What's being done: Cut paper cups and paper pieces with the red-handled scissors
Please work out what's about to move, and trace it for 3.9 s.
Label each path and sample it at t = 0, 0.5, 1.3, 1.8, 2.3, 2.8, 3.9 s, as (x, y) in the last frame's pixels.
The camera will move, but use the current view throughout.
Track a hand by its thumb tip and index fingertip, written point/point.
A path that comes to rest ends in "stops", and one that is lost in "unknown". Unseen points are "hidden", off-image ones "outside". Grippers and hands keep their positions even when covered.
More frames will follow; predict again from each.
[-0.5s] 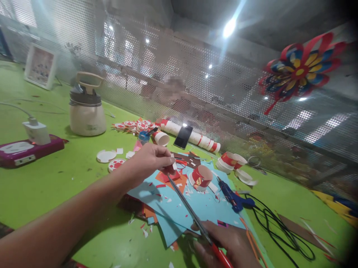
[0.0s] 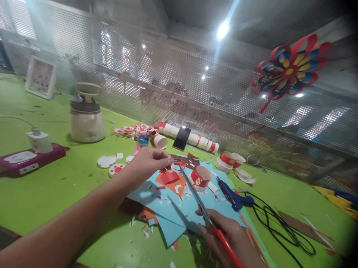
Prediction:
red-handled scissors: (208, 219) (212, 215) (213, 216) (213, 211) (212, 214) (208, 216) (211, 218)
small white paper piece: (171, 165) (172, 164) (174, 171) hidden hidden hidden hidden
left hand: (175, 161)/(172, 166) (176, 160)/(172, 166) (179, 171)/(174, 172) (167, 175)/(159, 177) (160, 172)/(153, 177) (145, 172)/(145, 172) (168, 194)/(166, 196)
right hand: (202, 224)/(195, 220) (202, 219)/(197, 213) (205, 216)/(198, 208) (205, 214)/(201, 205) (202, 216)/(197, 206) (199, 220)/(194, 210) (203, 219)/(197, 205)

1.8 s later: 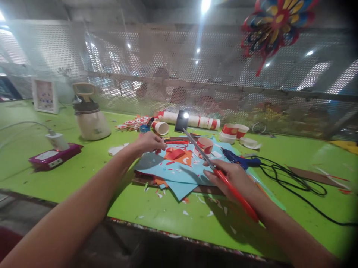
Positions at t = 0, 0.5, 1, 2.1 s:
left hand: (170, 149)/(162, 152) (164, 150)/(158, 155) (150, 152)/(150, 152) (174, 165)/(172, 168)

